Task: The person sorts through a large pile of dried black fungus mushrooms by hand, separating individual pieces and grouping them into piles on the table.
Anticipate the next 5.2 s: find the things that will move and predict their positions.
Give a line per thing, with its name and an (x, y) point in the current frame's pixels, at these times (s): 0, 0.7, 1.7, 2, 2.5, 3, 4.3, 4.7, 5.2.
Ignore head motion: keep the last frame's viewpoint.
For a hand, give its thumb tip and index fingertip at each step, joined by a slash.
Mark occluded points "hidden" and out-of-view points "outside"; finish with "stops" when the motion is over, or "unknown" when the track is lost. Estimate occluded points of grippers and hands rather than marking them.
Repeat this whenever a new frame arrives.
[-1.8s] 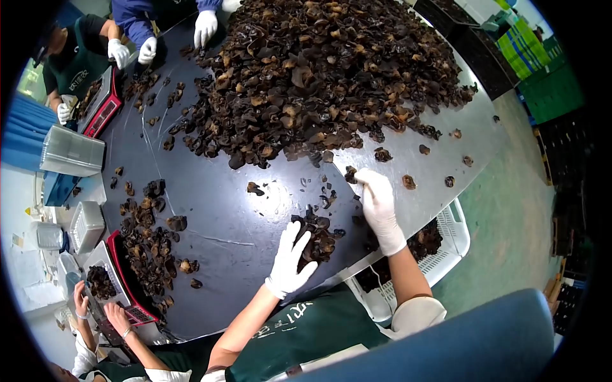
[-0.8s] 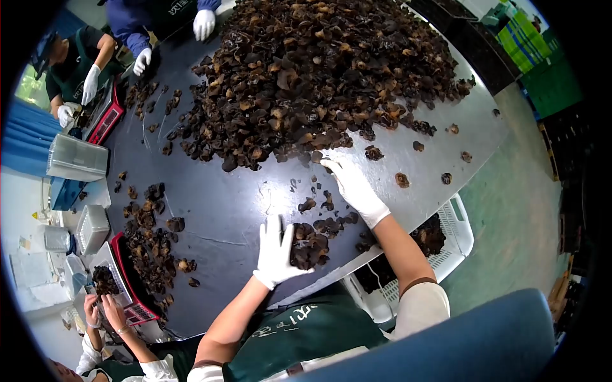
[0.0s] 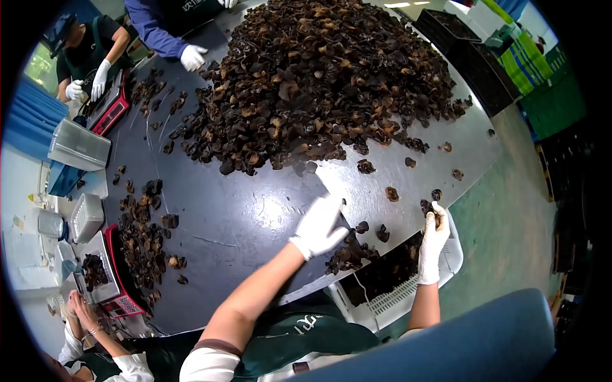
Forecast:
small bunch of black fungus: (350, 255) (385, 267) hidden hidden hidden hidden hidden hidden hidden
handful of black fungus pieces: (431, 207) (426, 230) (439, 256) (427, 229) (292, 222) (158, 228) hidden hidden hidden
large heap of black fungus: (314, 84) (314, 84) (314, 84) (314, 84) (314, 84) (314, 84) (299, 84) (303, 80) (313, 80)
left hand: (345, 230)/(341, 202) (371, 288)/(375, 251) (358, 223)/(341, 201) (369, 282)/(383, 259) (336, 293)/(342, 284) (231, 253)/(216, 235) (230, 151)/(226, 137) (227, 185)/(225, 167) (198, 128)/(191, 119)
right hand: (428, 214)/(431, 204) (425, 232)/(428, 223) (441, 250)/(445, 242) (429, 232)/(432, 222) (288, 206)/(282, 195) (155, 225)/(151, 213) (284, 122)/(294, 106) (275, 180)/(273, 159) (414, 119)/(425, 117)

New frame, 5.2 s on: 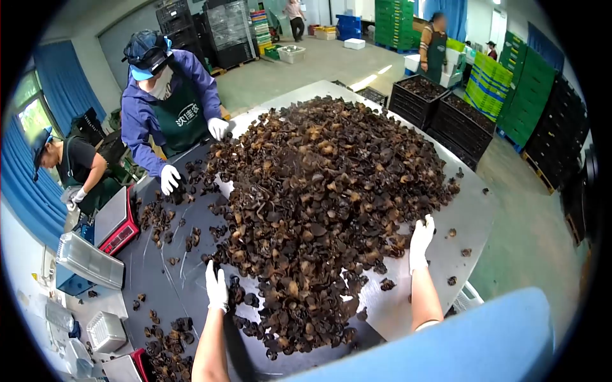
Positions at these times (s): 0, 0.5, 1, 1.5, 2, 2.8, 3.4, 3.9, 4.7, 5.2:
large heap of black fungus: (320, 205) (321, 207) (312, 203) (311, 216) (290, 260) stops
small bunch of black fungus: hidden hidden hidden hidden hidden (304, 376) outside (299, 380) outside outside
left hand: (221, 270)/(211, 260) (240, 221)/(238, 213) (251, 251)/(250, 243) (236, 303)/(232, 290) (275, 367)/(264, 352) (291, 375)/(282, 359) outside/(284, 377) (267, 374)/(259, 361) outside outside
right hand: (419, 220)/(427, 214) (374, 190)/(368, 201) (301, 229)/(297, 209) (279, 317)/(259, 281) (304, 380)/(292, 360) outside outside (305, 381)/(295, 358) outside/(315, 369) (332, 377)/(326, 362)

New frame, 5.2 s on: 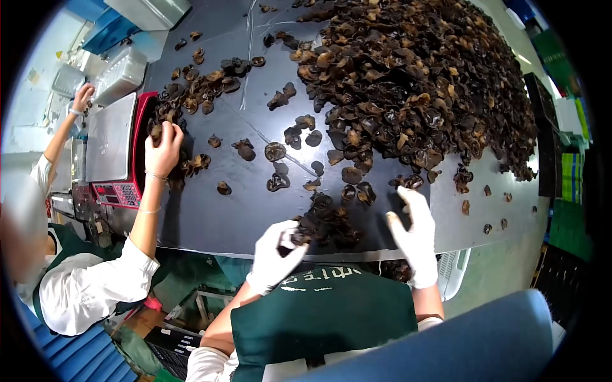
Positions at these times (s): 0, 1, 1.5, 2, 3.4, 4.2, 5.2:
small bunch of black fungus: (325, 223) (353, 211) hidden hidden hidden hidden hidden
cluster of broad black fungus pieces: (277, 170) (277, 170) (250, 151) (230, 186) (207, 165) hidden hidden
left hand: (304, 247)/(296, 223) (367, 252)/(385, 231) (267, 191)/(268, 172) (312, 234)/(318, 218) (266, 147)/(272, 132) (292, 115)/(290, 92) (337, 164)/(342, 146)
right hand: (390, 215)/(400, 190) (400, 206)/(405, 193) (395, 274)/(395, 271) (252, 165)/(236, 151) (362, 245)/(356, 238) (305, 128)/(303, 124) (328, 219)/(324, 204)

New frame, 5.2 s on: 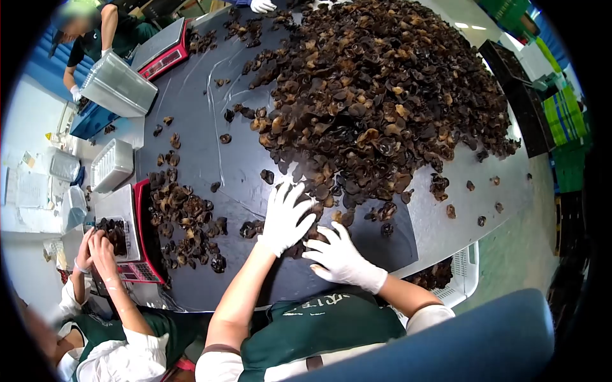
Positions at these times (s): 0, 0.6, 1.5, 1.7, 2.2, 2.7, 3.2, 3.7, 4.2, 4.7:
small bunch of black fungus: (306, 244) (292, 253) (285, 260) (277, 263) (379, 274) hidden hidden hidden hidden hidden
cluster of broad black fungus pieces: (251, 229) (228, 229) (231, 232) (231, 232) (231, 232) (231, 232) hidden hidden hidden hidden
loose group of black fungus pieces: hidden hidden hidden hidden (311, 236) (297, 245) (256, 254) (240, 252) (208, 217) (183, 214)
left hand: (310, 217)/(310, 200) (236, 240)/(227, 222) (284, 269)/(277, 249) (274, 269)/(270, 255) (253, 222)/(238, 206) (295, 233)/(294, 219) (270, 287)/(268, 281) (303, 284)/(312, 269) (230, 238)/(228, 227) (189, 230)/(188, 226)
right hand: (314, 265)/(306, 254) (309, 268)/(304, 253) (290, 206)/(297, 199) (292, 239)/(288, 234) (386, 280)/(377, 267) (294, 266)/(297, 231) (326, 293)/(313, 265) (281, 248)/(272, 237) (243, 219)/(234, 198) (229, 210)/(217, 200)

